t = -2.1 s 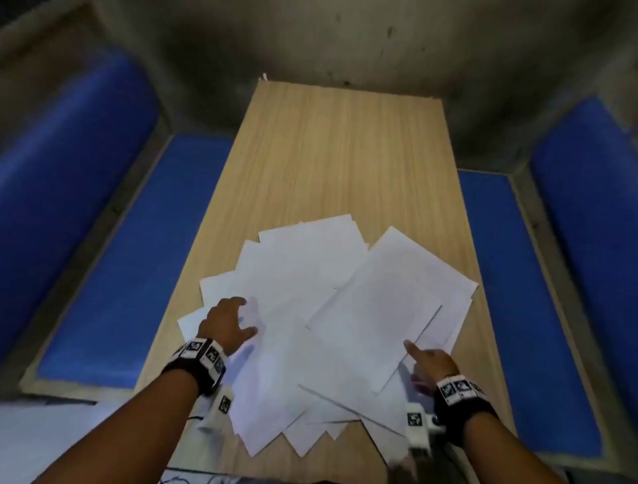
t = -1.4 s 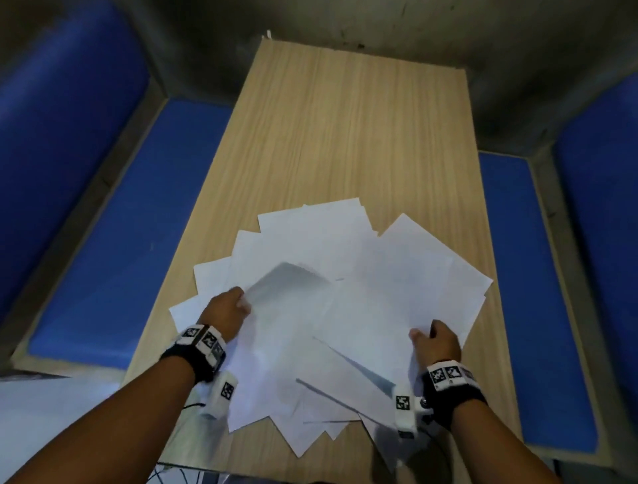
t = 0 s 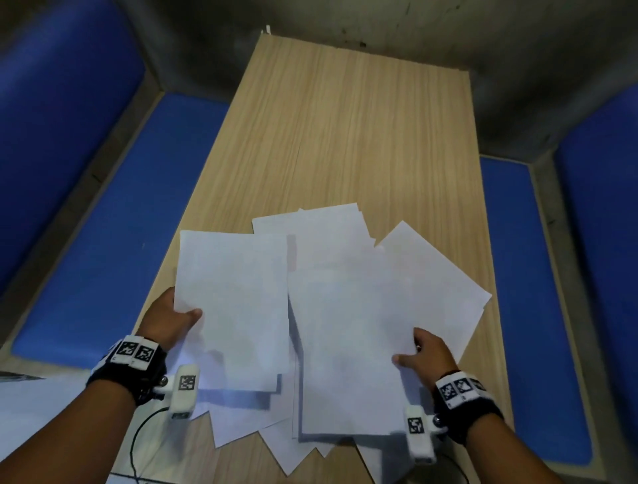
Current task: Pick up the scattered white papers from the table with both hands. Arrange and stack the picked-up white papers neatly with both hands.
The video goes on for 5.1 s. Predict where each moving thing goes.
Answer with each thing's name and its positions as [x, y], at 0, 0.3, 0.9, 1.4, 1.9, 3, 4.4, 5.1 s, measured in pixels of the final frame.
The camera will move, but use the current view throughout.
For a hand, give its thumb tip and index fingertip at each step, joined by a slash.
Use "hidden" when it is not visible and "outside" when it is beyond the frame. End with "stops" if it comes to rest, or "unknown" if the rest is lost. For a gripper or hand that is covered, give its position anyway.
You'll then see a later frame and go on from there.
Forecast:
white paper sheets: [299, 329] [291, 336] [292, 336] [290, 342] [300, 345] [321, 339] [335, 308] [203, 269]
left hand: [199, 309]/[196, 293] [205, 323]/[198, 307] [197, 329]/[191, 312] [196, 330]/[190, 312] [201, 331]/[199, 304] [284, 341]/[289, 314] [300, 319]/[294, 304] [196, 294]/[184, 297]
right hand: [394, 359]/[397, 340] [365, 355]/[395, 345] [375, 354]/[380, 352] [409, 355]/[410, 355] [397, 352]/[403, 338] [354, 330]/[361, 314] [355, 327]/[363, 310] [346, 279]/[383, 277]

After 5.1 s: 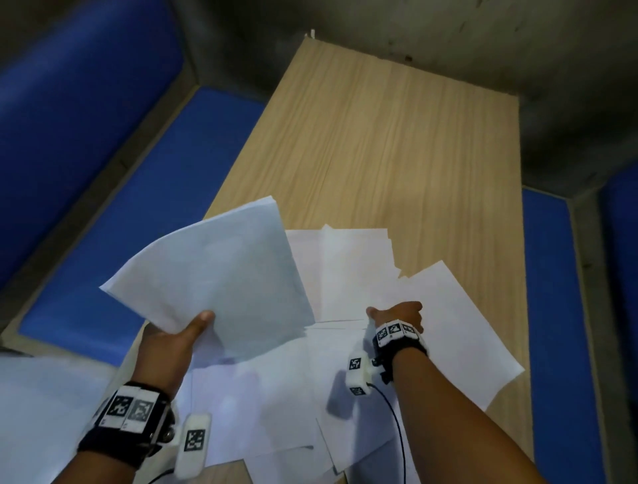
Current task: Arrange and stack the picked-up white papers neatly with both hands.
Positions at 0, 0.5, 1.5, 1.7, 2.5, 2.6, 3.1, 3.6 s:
white paper sheets: [219, 284] [196, 290] [234, 298] [236, 297] [187, 295] stops
left hand: [209, 311]/[196, 312] [191, 320]/[182, 318] [226, 323]/[212, 313] [226, 324]/[214, 315] [182, 325]/[159, 336] [179, 328]/[155, 337] [175, 331]/[157, 339] [170, 330]/[150, 346]
right hand: [366, 308]/[405, 311] [450, 306]/[449, 297] [446, 324]/[479, 301] [461, 313]/[470, 310] [381, 343]/[350, 316] [378, 339]/[346, 312] [412, 321]/[402, 315] [527, 322]/[533, 301]

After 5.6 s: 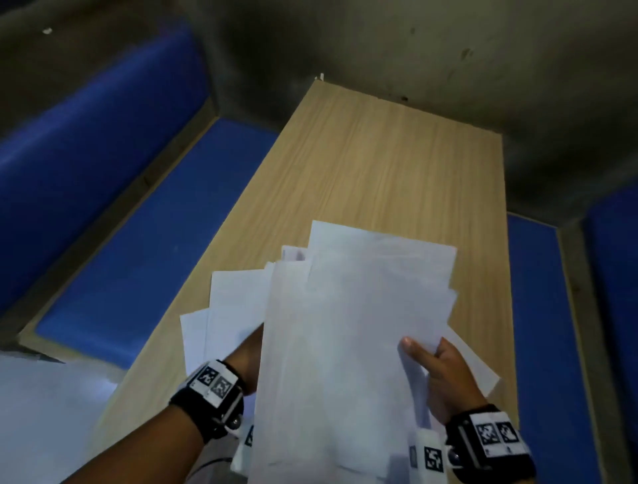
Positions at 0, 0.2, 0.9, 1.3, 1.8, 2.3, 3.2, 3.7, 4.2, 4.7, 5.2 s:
white paper sheets: hidden [343, 370] [382, 321] [369, 334] [362, 329] [177, 275] [133, 302] [155, 303] [186, 305] [229, 305] [249, 310]

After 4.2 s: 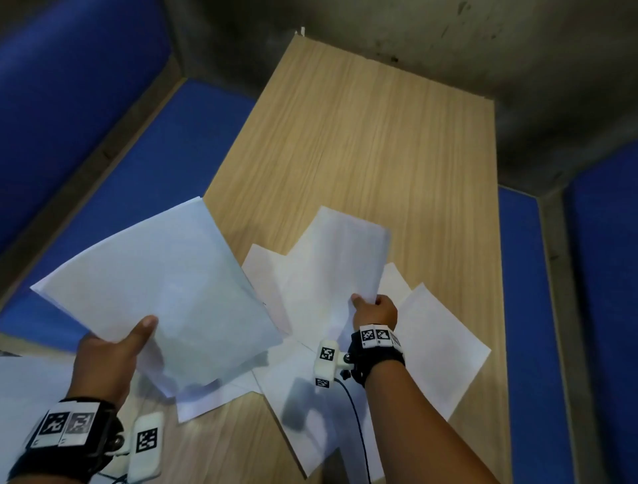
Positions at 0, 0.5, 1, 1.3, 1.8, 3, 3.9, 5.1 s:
white paper sheets: [164, 299] [214, 296] [237, 301] [231, 303] [224, 300] [347, 377] [385, 349] [188, 285]
left hand: [151, 315]/[140, 329] [199, 313]/[188, 315] [222, 319]/[210, 313] [219, 323]/[203, 318] [207, 319]/[196, 314] [308, 339]/[319, 354] [353, 360]/[346, 331] [187, 317]/[180, 315]
right hand: [355, 294]/[361, 301] [441, 374]/[452, 385] [464, 375]/[481, 377] [466, 373]/[474, 357] [406, 392]/[418, 382] [390, 369]/[405, 339] [413, 359]/[431, 351] [384, 337]/[406, 347]

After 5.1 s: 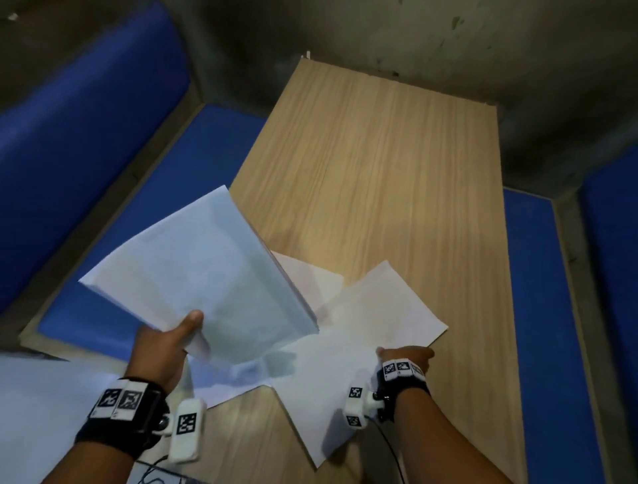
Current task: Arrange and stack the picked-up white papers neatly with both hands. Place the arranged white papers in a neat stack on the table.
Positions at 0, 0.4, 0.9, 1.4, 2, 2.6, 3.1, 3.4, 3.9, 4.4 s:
white paper sheets: [204, 281] [145, 294] [128, 294] [97, 305] [86, 314] [59, 312] [25, 320] [58, 333] [79, 309] [306, 351]
left hand: [203, 309]/[197, 309] [150, 331]/[146, 321] [136, 329]/[135, 324] [109, 332]/[110, 336] [94, 345]/[98, 354] [74, 344]/[83, 352] [41, 346]/[54, 357] [66, 359]/[65, 360] [87, 326]/[88, 340] [266, 376]/[267, 360]
right hand: [388, 333]/[412, 344] [394, 324]/[395, 323] [350, 359]/[365, 348] [318, 328]/[331, 322] [305, 331]/[329, 324] [322, 286]/[327, 277] [261, 311]/[255, 306] [260, 307]/[253, 302] [286, 361]/[247, 344] [342, 339]/[351, 309]

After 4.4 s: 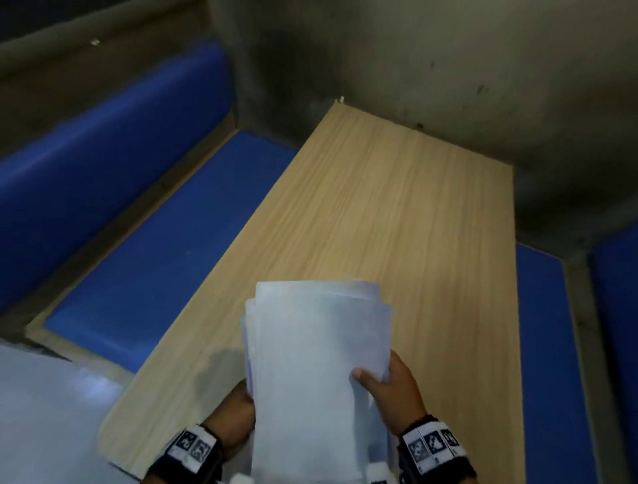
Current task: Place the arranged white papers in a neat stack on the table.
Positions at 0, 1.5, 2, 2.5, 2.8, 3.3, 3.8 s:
white paper sheets: [317, 379] [393, 385] [384, 376] [372, 395] [370, 375] [350, 396] [348, 398]
left hand: [278, 400]/[276, 384] [355, 331]/[340, 321] [346, 373]/[342, 355] [335, 391]/[334, 381] [333, 373]/[328, 355] [311, 378]/[318, 357] [308, 372]/[310, 363]
right hand: [354, 373]/[364, 343] [468, 376]/[456, 376] [416, 396]/[415, 388] [401, 420]/[402, 419] [407, 420]/[412, 392] [389, 431]/[390, 403] [393, 425]/[399, 409]

